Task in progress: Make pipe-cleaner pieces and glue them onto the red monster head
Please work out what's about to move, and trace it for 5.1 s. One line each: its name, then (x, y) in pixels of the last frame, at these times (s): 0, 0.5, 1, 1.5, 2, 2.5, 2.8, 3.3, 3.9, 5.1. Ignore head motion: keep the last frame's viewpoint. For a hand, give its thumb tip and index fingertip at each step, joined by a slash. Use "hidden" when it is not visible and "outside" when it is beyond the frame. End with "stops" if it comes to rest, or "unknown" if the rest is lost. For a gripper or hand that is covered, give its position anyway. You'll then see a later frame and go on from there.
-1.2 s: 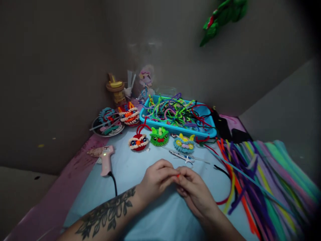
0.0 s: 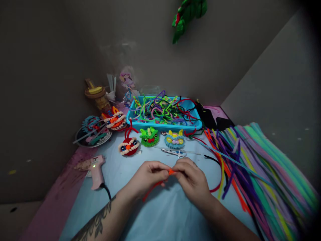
orange pipe cleaner: (170, 173) (170, 174) (166, 168) (164, 175) (168, 168) (170, 174) (169, 172) (161, 177) (167, 171) (168, 167)
left hand: (172, 173)/(172, 173) (168, 174)/(171, 169) (166, 168)/(168, 172) (168, 165)/(167, 172) (168, 170)/(169, 169) (165, 173)/(172, 170) (164, 171)/(170, 169) (170, 167)/(168, 170) (172, 174)/(172, 168) (167, 169)/(168, 168)
right hand: (176, 170)/(173, 173) (170, 172)/(171, 174) (171, 172)/(172, 172) (174, 172)/(168, 168) (173, 167)/(171, 170) (170, 174)/(171, 175) (169, 171)/(170, 172) (173, 171)/(166, 171) (171, 167)/(171, 172) (169, 167)/(172, 169)

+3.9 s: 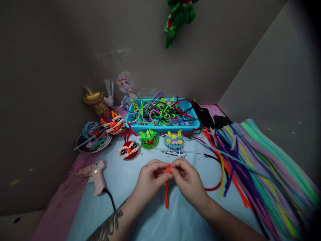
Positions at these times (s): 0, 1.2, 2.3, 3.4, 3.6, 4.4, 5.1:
left hand: (173, 174)/(172, 168) (168, 170)/(168, 169) (167, 170)/(167, 173) (166, 169)/(170, 173) (167, 169)/(170, 171) (168, 168)/(163, 168) (170, 170)/(165, 169)
right hand: (171, 168)/(172, 172) (169, 168)/(172, 169) (171, 171)/(169, 171) (173, 169)/(167, 164) (173, 168)/(167, 166) (171, 168)/(169, 158) (173, 165)/(169, 166)

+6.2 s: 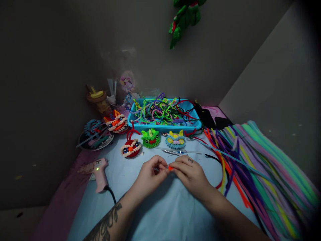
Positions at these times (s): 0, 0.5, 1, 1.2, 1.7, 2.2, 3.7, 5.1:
left hand: (170, 170)/(166, 168) (172, 168)/(166, 168) (166, 169)/(171, 163) (166, 169)/(174, 163) (168, 168)/(171, 167) (174, 173)/(169, 176) (167, 162)/(167, 165) (171, 165)/(171, 171)

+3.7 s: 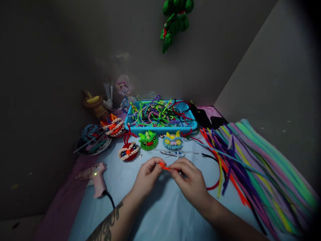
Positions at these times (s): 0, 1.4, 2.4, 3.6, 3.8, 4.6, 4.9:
orange pipe cleaner: (164, 166) (167, 168) (169, 172) (171, 172) (172, 172) (168, 171) (167, 170)
left hand: (164, 164)/(164, 167) (167, 167)/(168, 173) (168, 173)/(168, 179) (172, 176)/(169, 174) (172, 175)/(169, 173) (173, 174)/(174, 174) (168, 171)/(171, 174)

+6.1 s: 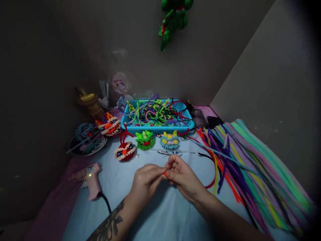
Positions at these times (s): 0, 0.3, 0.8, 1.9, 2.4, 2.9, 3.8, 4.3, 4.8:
orange pipe cleaner: (165, 174) (165, 175) (165, 171) (166, 164) (166, 168) (167, 172) (169, 174) (169, 168) (167, 166)
left hand: (165, 176)/(169, 173) (163, 176)/(169, 178) (166, 168)/(166, 176) (163, 164)/(166, 170) (166, 165)/(162, 174) (167, 170)/(162, 180) (173, 175)/(173, 180) (171, 167)/(174, 173) (172, 169)/(175, 169)
right hand: (165, 172)/(170, 165) (164, 173)/(169, 167) (166, 170)/(162, 171) (169, 165)/(165, 165) (170, 168)/(165, 168) (171, 172)/(164, 174) (170, 173)/(165, 170) (173, 168)/(169, 162) (171, 168)/(165, 167)

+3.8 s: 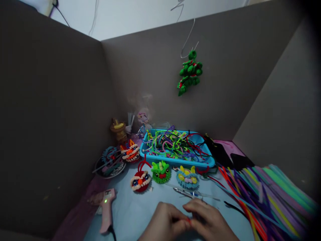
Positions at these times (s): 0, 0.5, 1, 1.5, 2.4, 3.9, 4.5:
orange pipe cleaner: (189, 221) (189, 213) (187, 209) (187, 209) (199, 235) (191, 217) (189, 213)
left hand: (194, 224)/(194, 232) (192, 212)/(195, 222) (193, 215)/(196, 216) (194, 221)/(199, 218) (201, 237)/(207, 235) (193, 213)/(193, 225) (189, 206)/(188, 226)
right hand: (190, 220)/(184, 214) (193, 213)/(188, 204) (191, 213)/(184, 210) (192, 211)/(188, 213) outside/(189, 221) (194, 217)/(188, 214) (192, 214)/(187, 210)

